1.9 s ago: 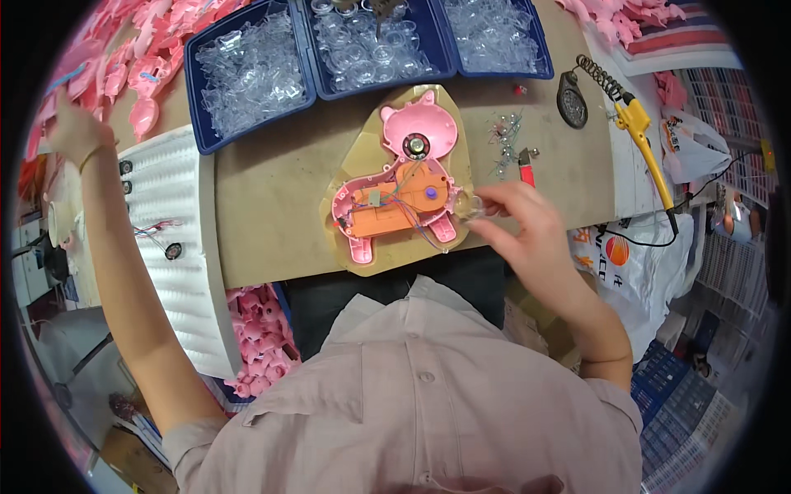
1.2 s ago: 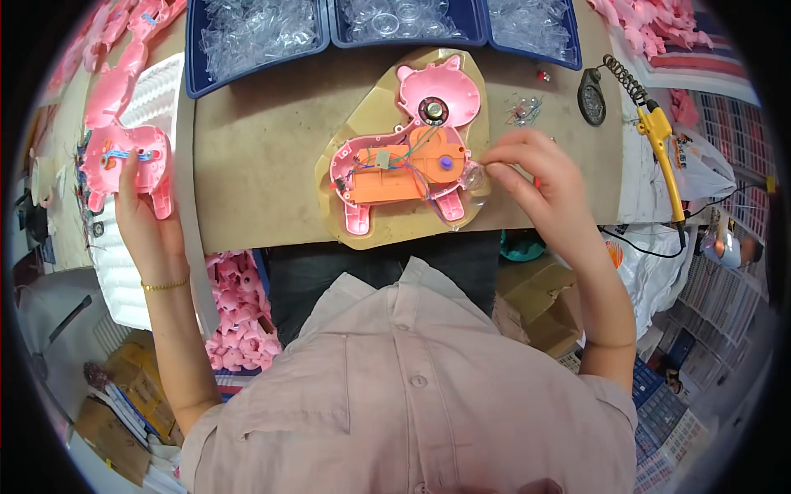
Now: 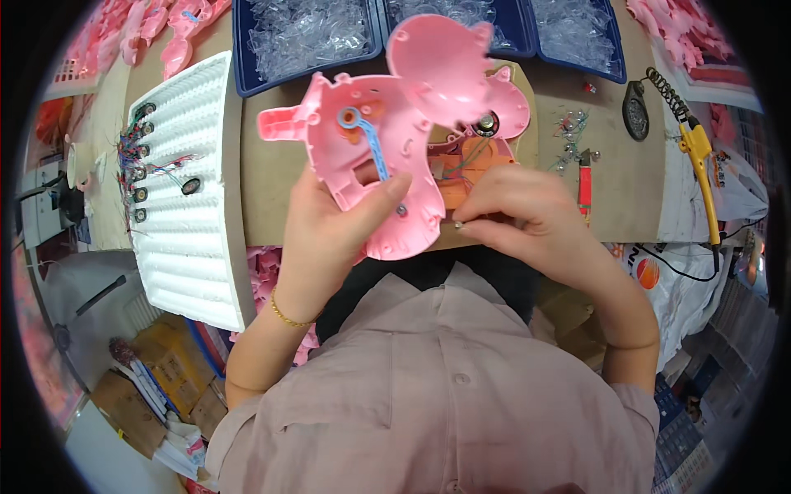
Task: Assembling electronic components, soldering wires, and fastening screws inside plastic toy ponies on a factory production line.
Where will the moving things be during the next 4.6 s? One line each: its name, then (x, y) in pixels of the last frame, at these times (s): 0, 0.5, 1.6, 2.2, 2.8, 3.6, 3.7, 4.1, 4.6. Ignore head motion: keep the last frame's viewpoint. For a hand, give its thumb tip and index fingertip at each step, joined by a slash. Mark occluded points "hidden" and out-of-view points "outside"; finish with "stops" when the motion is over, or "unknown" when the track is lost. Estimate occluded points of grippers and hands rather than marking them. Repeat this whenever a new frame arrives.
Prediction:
pink pony shell half with blue lever: (383, 133) (415, 152) (416, 161) (536, 177) (509, 150) (435, 151) (433, 145) (440, 150) (442, 149)
left hand: (393, 173)/(378, 133) (427, 209)/(408, 179) (430, 208)/(411, 177) (449, 188)/(486, 147) (443, 207)/(453, 173) (441, 234)/(447, 203) (443, 229)/(451, 198) (443, 229)/(462, 191) (437, 237)/(476, 206)
right hand: (468, 236)/(471, 224) (470, 208)/(462, 185) (450, 200)/(464, 191) (552, 166)/(516, 103) (503, 169)/(477, 137) (498, 209)/(505, 192) (495, 204)/(499, 191) (522, 216)/(519, 197) (531, 181)/(525, 173)

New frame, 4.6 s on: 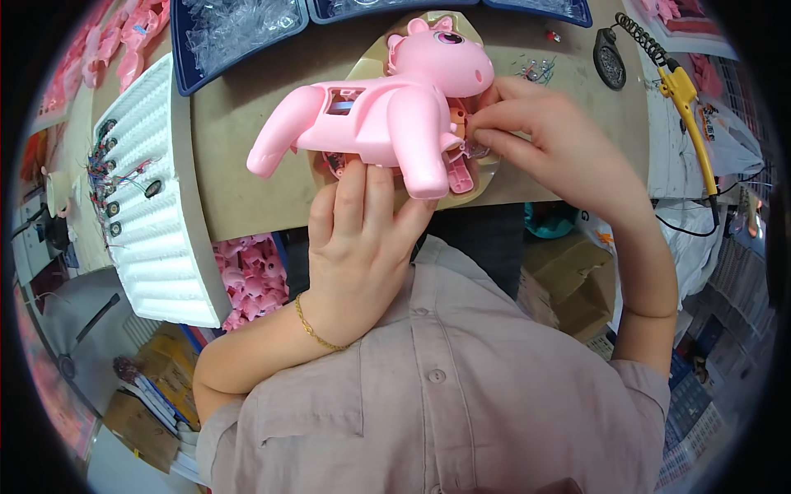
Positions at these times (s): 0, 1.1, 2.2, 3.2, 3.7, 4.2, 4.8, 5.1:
pink pony shell half with blue lever: (386, 114) (398, 96) (391, 124) (434, 104) (435, 105) (442, 99) (429, 114) (431, 117)
left hand: (392, 209)/(429, 169) (409, 210)/(428, 161) (357, 174)/(322, 119) (415, 172)/(420, 94) (414, 160)/(412, 111) (430, 177)/(437, 96) (392, 176)/(428, 93) (421, 194)/(432, 93)
right hand: (487, 134)/(479, 127) (405, 126)/(393, 65) (443, 166)/(373, 105) (469, 58)/(473, 55) (408, 26)/(417, 31) outside/(425, 6) (502, 125)/(502, 112) (479, 185)/(490, 153)

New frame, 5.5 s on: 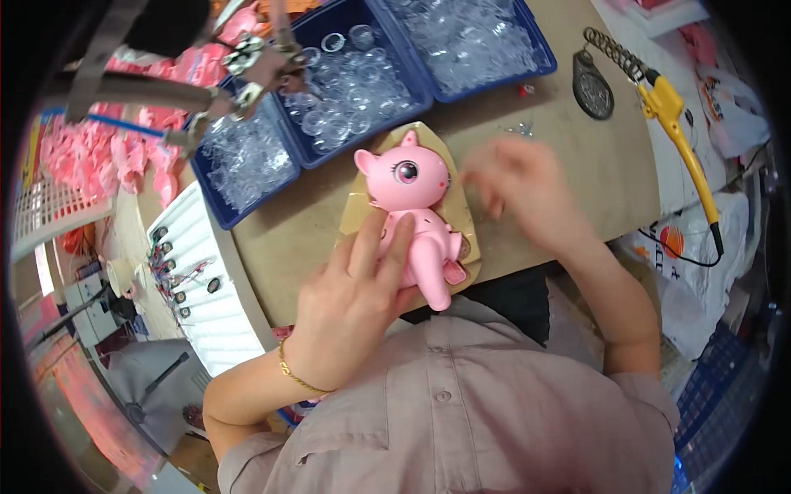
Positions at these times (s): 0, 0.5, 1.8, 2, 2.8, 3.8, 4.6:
pink pony shell half with blue lever: (414, 228) (406, 229) (398, 237) (402, 250) (411, 256) (363, 278) (363, 278)
pneumatic screwdriver with blue hose: (229, 64) (229, 64) (289, 73) hidden hidden (142, 458) hidden
left hand: (414, 284)/(404, 222) (424, 274)/(410, 215) (438, 241)/(408, 180) (420, 234)/(408, 173) (415, 228)/(409, 175) (250, 138)/(254, 130) (233, 121)/(233, 126)
right hand: (470, 156)/(467, 175) outside unknown

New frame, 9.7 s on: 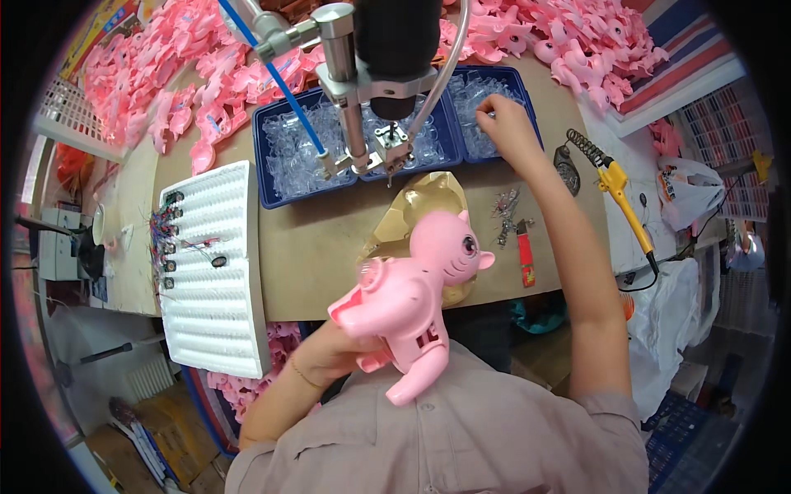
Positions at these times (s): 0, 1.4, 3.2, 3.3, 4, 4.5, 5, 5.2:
pink pony shell half with blue lever: (408, 290) (370, 280) (431, 324) (435, 320) (241, 399) hidden hidden hidden
pink pony shell half with fitted gearbox and speaker: (389, 296) (344, 294) (440, 329) (444, 322) (239, 402) hidden hidden hidden
clear round plastic cap: (370, 273) (286, 301) hidden hidden hidden hidden hidden hidden
small clear plastic wing: (482, 114) (370, 333) hidden hidden hidden hidden hidden hidden
empty pink pony shell half: hidden hidden hidden hidden hidden hidden (491, 58) (462, 61)
left hand: (388, 332)/(406, 298) (372, 351)/(361, 295) (409, 393)/(410, 321) (406, 398)/(403, 305) (233, 412)/(220, 400) (232, 246)/(213, 219) (283, 104)/(285, 87) (361, 56)/(371, 51)
right hand: (481, 114)/(482, 110) (365, 331)/(371, 249) (428, 368)/(411, 332) (430, 379)/(409, 320) (399, 275)/(391, 264) (509, 96)/(513, 101) (486, 30)/(484, 31) (453, 44)/(460, 44)

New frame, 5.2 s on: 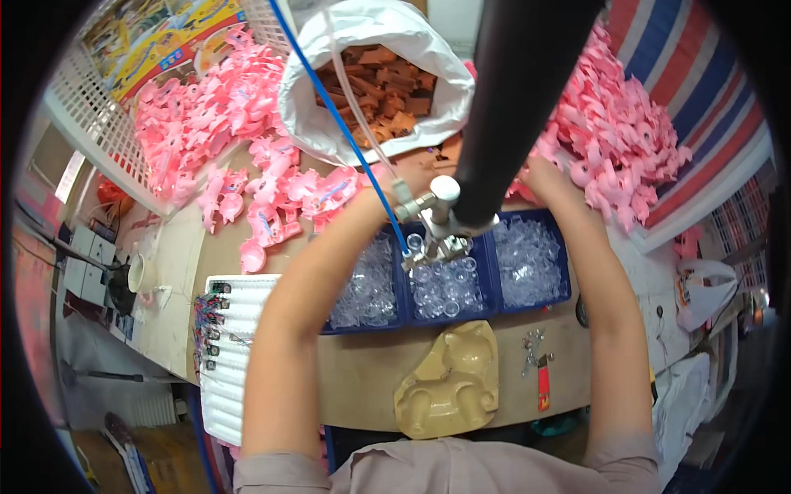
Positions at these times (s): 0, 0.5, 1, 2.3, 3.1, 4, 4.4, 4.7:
empty pink pony shell half: (522, 183) (513, 258) (483, 381) (460, 384) stops
orange gearbox: hidden (380, 155) (340, 370) (454, 428) (450, 397) stops
small speaker with colored wires: (266, 336) (266, 336) (266, 336) (266, 336) (266, 336) (403, 414) (432, 413) (421, 415)
left hand: (433, 185)/(442, 178) (390, 147)/(392, 140) (294, 348)/(326, 335) (431, 430)/(432, 396) (310, 351)/(308, 345) (385, 438)/(381, 402) (415, 435)/(417, 422) (406, 440)/(410, 422)
right hand: (516, 166)/(522, 164) (543, 160)/(549, 165) (498, 423)/(496, 408) (481, 441)/(487, 405) (531, 382)/(520, 362) (447, 440)/(440, 432) (431, 425)/(425, 417) (474, 422)/(470, 404)

